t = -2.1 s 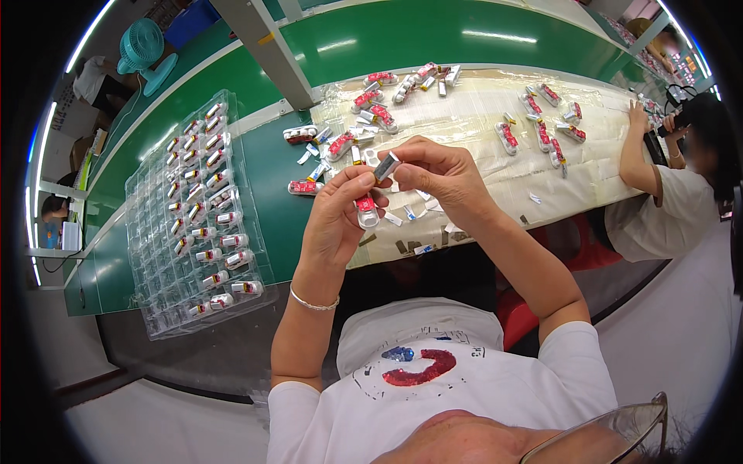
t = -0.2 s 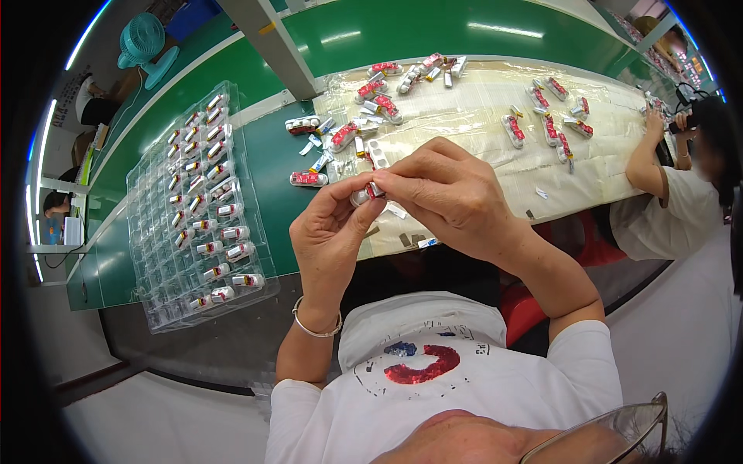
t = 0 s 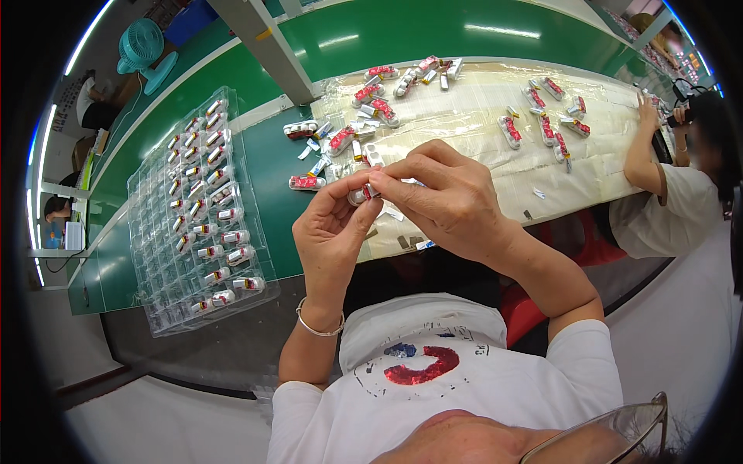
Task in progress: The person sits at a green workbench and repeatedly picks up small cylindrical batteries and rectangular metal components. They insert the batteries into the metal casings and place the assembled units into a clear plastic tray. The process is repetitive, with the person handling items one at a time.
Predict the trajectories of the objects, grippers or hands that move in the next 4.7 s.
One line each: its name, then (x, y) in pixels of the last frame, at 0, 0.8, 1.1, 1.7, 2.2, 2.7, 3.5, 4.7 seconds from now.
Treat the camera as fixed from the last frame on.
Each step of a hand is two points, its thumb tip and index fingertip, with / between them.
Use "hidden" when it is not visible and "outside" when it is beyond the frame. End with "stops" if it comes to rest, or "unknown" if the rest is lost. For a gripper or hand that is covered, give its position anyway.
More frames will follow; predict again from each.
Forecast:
white and red casing with battery: (363, 194) (380, 184) (367, 169) (173, 266) (181, 267) (189, 264) stops
white and red casing with battery: (373, 155) (373, 155) (373, 155) (373, 155) (372, 165) (376, 163) (373, 197) hidden
left hand: (378, 201)/(367, 176) (370, 209)/(360, 179) (368, 188)/(367, 164) (187, 262)/(181, 257) (182, 265)/(181, 259) (195, 255)/(190, 242) (370, 196)/(383, 178) (374, 182)/(378, 176)
right hand: (402, 197)/(379, 177) (382, 200)/(376, 162) (381, 174)/(377, 153) (404, 159)/(395, 137) (385, 168)/(378, 149) (394, 154)/(377, 147) (395, 176)/(374, 158) (396, 187)/(399, 183)

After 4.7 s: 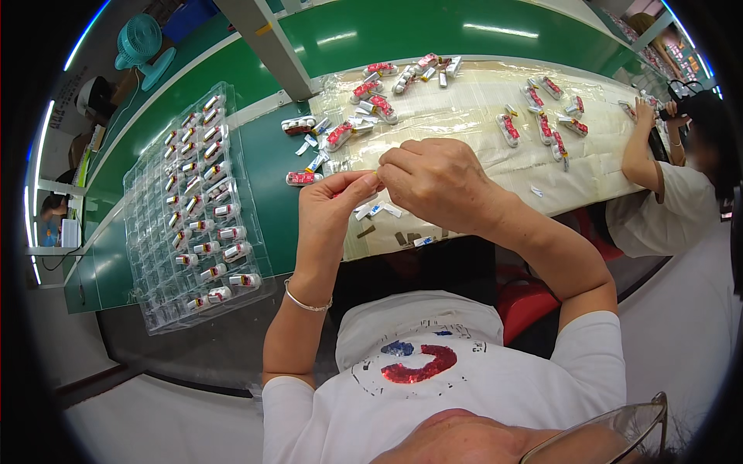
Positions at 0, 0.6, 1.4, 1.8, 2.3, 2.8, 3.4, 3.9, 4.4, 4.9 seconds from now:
white and red casing with battery: hidden hidden (370, 180) (358, 193) (366, 183) (354, 186) (353, 192) (359, 194) (364, 184) (381, 192)
left hand: (372, 177)/(376, 172) (360, 173)/(367, 169) (362, 175)/(367, 172) (351, 175)/(363, 166) (374, 191)/(360, 164) (366, 195)/(354, 166) (366, 202)/(352, 175) (369, 204)/(359, 182) (361, 199)/(350, 177) (372, 219)/(364, 197)
right hand: (394, 183)/(398, 179) (389, 174)/(390, 167) (385, 170)/(389, 167) (408, 158)/(393, 143) (399, 159)/(387, 151) (382, 185)/(376, 163) (380, 195)/(361, 172) (384, 199)/(363, 181) (383, 206)/(373, 159) (389, 207)/(379, 172)

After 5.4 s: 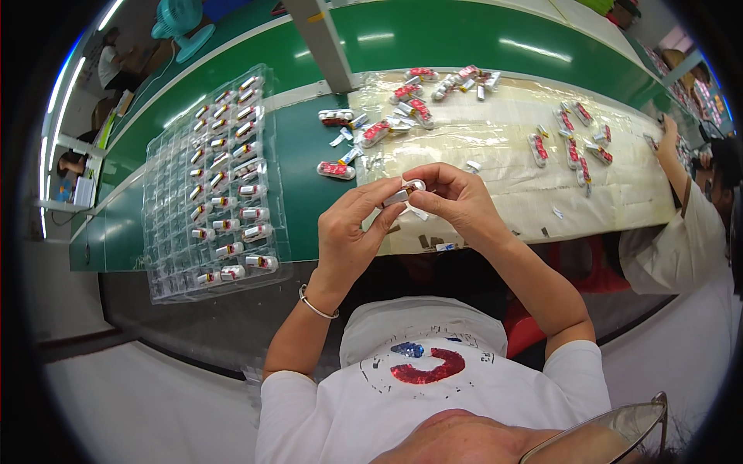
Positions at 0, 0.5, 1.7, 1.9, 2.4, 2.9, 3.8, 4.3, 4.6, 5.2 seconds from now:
white and red casing with battery: (401, 193) (364, 195) (401, 208) (404, 209) (406, 194) (304, 198) (206, 251) stops
white and red casing with battery: (374, 132) (374, 132) (374, 132) (374, 132) (374, 132) (374, 132) (378, 137) (380, 135) (386, 165) (384, 202)
left hand: (400, 206)/(399, 181) (350, 198)/(363, 177) (403, 228)/(392, 202) (404, 227)/(394, 204) (406, 209)/(401, 186) (304, 203)/(305, 186) (200, 257)/(200, 247) (331, 202)/(331, 176) (402, 172)/(398, 144) (386, 181)/(403, 172)
right hand: (414, 195)/(408, 179) (385, 184)/(374, 175) (411, 226)/(407, 190) (412, 224)/(408, 193) (416, 205)/(415, 179) (392, 170)/(389, 139) (404, 152)/(407, 139) (401, 146)/(404, 139) (405, 159)/(399, 153) (411, 178)/(402, 163)

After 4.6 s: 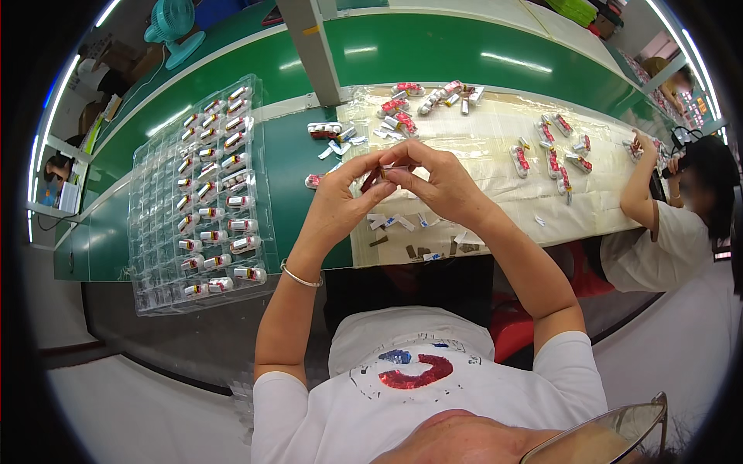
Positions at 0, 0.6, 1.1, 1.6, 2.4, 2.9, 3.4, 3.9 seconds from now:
white and red casing with battery: (374, 177) (373, 213) (371, 221) (372, 216) (373, 212) stops
small white adhesive backing strip: hidden (388, 187) (389, 189) hidden hidden hidden hidden (418, 157)
left hand: (390, 185)/(385, 158) (375, 193)/(390, 184) (375, 197)/(386, 194) (379, 191)/(389, 193) (378, 188)/(386, 189) (375, 189)/(382, 192) (379, 187)/(386, 190) (373, 187)/(385, 187)
right hand: (393, 172)/(387, 166) (400, 190)/(391, 175) (398, 195)/(390, 178) (411, 199)/(415, 195) (405, 193)/(409, 190) (400, 185)/(404, 185) (404, 190)/(406, 189) (428, 159)/(427, 155)

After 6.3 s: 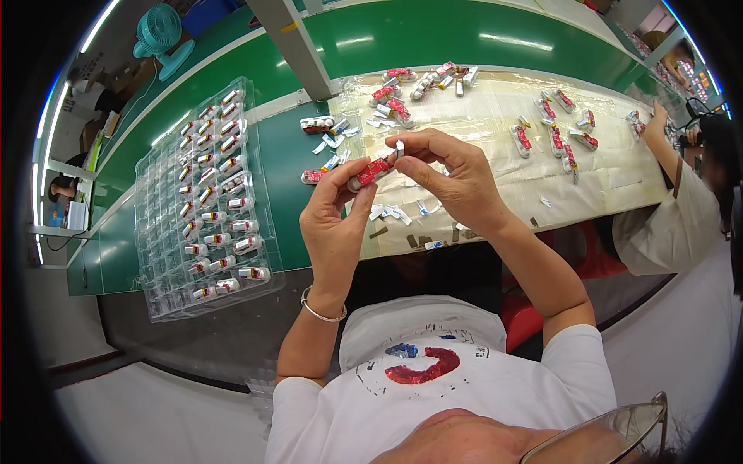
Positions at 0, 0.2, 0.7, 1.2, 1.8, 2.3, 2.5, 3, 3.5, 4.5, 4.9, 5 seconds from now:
left hand: (374, 188)/(362, 160) (374, 187)/(365, 160) (374, 186)/(361, 164) (373, 189)/(363, 163) (372, 190)/(362, 165) (364, 196)/(356, 176) (362, 200)/(355, 177) (365, 202)/(363, 177) (379, 199)/(367, 172) (350, 176)/(339, 145) (338, 172)/(344, 151) (340, 172)/(347, 151)
right hand: (402, 165)/(392, 143) (399, 171)/(392, 154) (397, 186)/(381, 160) (396, 191)/(380, 164) (405, 189)/(381, 163) (390, 199)/(379, 162) (391, 205)/(386, 162) (392, 203)/(390, 172) (407, 185)/(401, 149) (393, 170)/(384, 136) (383, 180)/(379, 140) (382, 181)/(378, 143)

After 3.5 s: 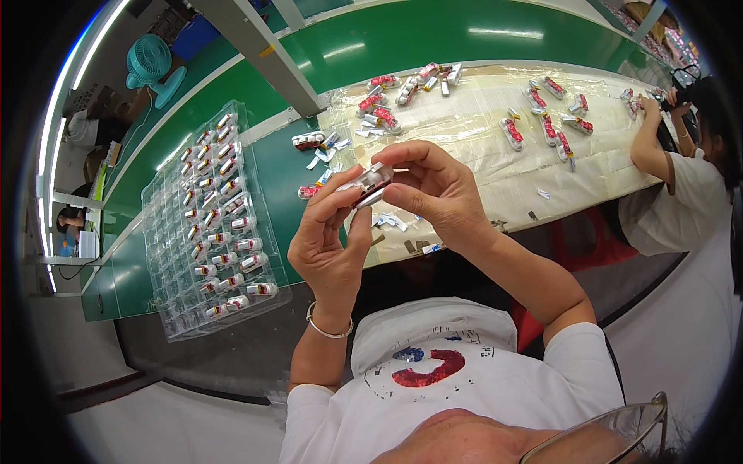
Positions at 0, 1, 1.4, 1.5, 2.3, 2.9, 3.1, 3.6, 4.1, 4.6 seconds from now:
white and red casing with battery: (369, 184) (351, 172) (357, 172) (358, 172) (358, 172) (355, 187) (317, 211) (176, 303) (189, 322) (197, 316)
white and red casing with battery: (385, 119) (385, 119) (385, 119) (385, 119) (385, 119) (385, 119) (385, 119) (395, 142) (399, 151) (380, 161)
left hand: (368, 210)/(352, 185) (339, 189)/(326, 160) (328, 186)/(331, 166) (329, 186)/(334, 165) (364, 190)/(336, 161) (361, 203)/(352, 184) (325, 216)/(314, 196) (192, 297)/(186, 291) (196, 319)/(196, 312) (186, 317)/(185, 312)
right hand: (391, 194)/(383, 158) (379, 180)/(369, 146) (370, 191)/(364, 151) (369, 191)/(363, 154) (379, 175)/(373, 151) (368, 188)/(361, 172) (371, 176)/(364, 159) (401, 154)/(391, 135) (410, 143)/(383, 138) (399, 150)/(383, 139)

